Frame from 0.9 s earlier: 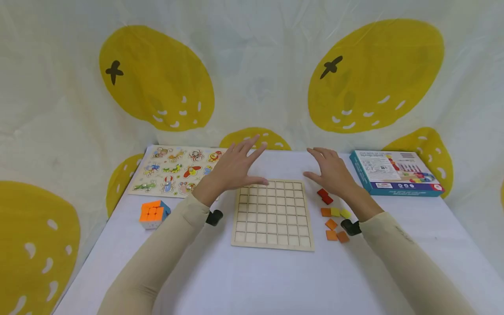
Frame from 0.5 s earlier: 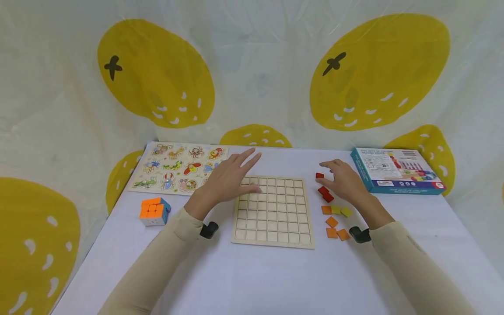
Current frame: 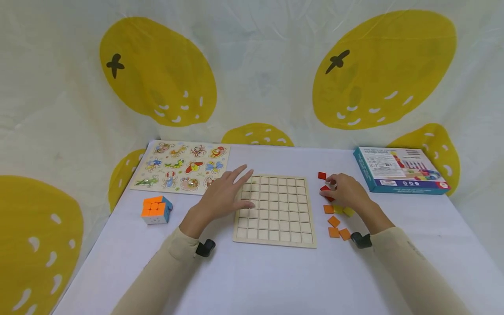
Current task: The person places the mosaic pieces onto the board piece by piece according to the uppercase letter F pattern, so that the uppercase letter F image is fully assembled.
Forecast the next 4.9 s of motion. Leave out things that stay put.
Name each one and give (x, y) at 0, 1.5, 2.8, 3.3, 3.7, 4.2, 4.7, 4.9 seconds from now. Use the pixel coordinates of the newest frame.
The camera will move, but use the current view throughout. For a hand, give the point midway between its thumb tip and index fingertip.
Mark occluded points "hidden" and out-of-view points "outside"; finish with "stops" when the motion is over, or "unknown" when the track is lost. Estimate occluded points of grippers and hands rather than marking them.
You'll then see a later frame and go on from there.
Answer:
red square tile: (324, 189) (324, 187) (274, 174) (266, 184) (265, 187) stops
left hand: (259, 189) (248, 207) stops
right hand: (329, 189) (327, 193) (279, 174) (271, 184) (269, 188) stops

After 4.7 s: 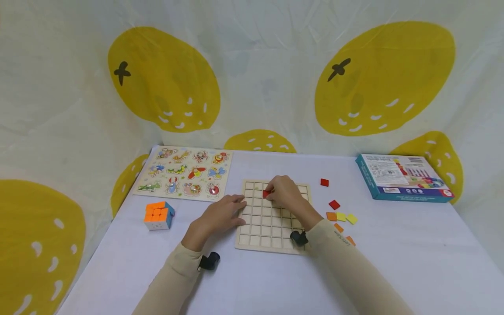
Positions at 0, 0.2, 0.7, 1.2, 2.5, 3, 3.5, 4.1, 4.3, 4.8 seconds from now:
red square tile: (324, 182) (324, 182) (324, 182) hidden (326, 184) (318, 183) (292, 184) (277, 192) stops
right hand: (271, 196) (270, 196) (271, 196) (304, 180) (332, 188) (324, 184) (297, 183) (282, 195) stops

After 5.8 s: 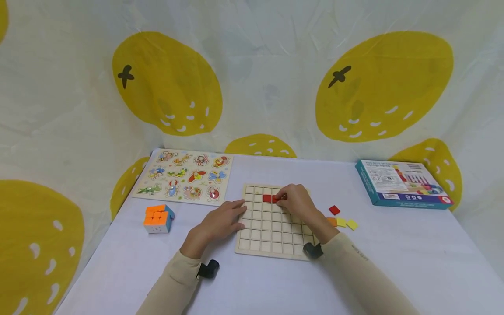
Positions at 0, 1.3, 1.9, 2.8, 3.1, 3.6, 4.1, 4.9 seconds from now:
red square tile: (334, 210) (334, 210) (334, 210) (334, 209) (332, 208) (333, 203) (327, 202) (294, 195)
right hand: (281, 202) (283, 205) (300, 197) (340, 213) (341, 214) (341, 209) (332, 204) (299, 196)

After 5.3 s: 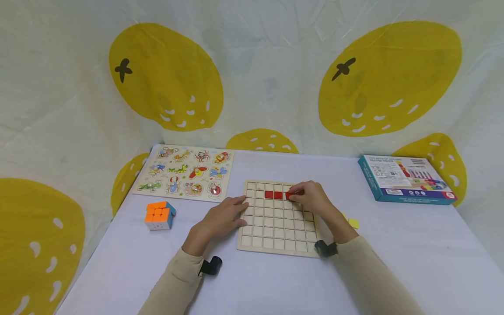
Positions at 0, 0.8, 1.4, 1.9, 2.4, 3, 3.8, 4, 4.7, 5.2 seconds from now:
orange square tile: (333, 218) (333, 218) (333, 218) (333, 218) (333, 218) (333, 217) (331, 217) (330, 217) (315, 211) (293, 205)
right hand: (294, 196) (293, 198) (294, 198) (295, 197) (331, 202) (336, 220) (334, 221) (331, 220) (319, 213) (297, 208)

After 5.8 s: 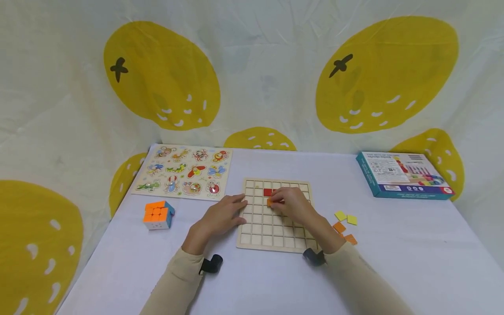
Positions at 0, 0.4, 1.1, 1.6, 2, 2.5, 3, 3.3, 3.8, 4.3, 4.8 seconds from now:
orange square tile: (338, 238) (338, 238) (338, 238) (338, 238) (338, 238) (338, 238) (338, 238) (338, 237) (336, 236) (332, 236) (321, 226)
right hand: (274, 205) (274, 206) (274, 205) (273, 204) (275, 205) (310, 213) (339, 236) (341, 242) (340, 242) (334, 241) (322, 229)

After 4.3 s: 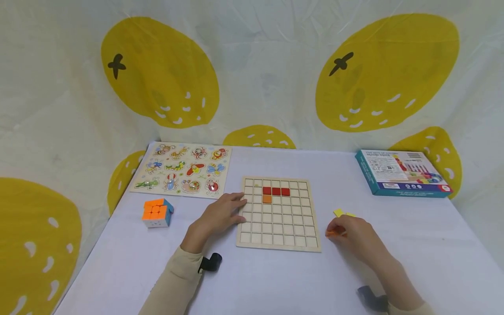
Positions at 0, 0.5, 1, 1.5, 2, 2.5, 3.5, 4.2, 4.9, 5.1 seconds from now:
orange square tile: (331, 234) (320, 225) (295, 220) (277, 213) (270, 209) stops
right hand: (333, 239) (321, 227) (297, 221) (279, 216) (274, 212) (274, 212) (273, 212) (274, 214) (331, 223) (345, 233)

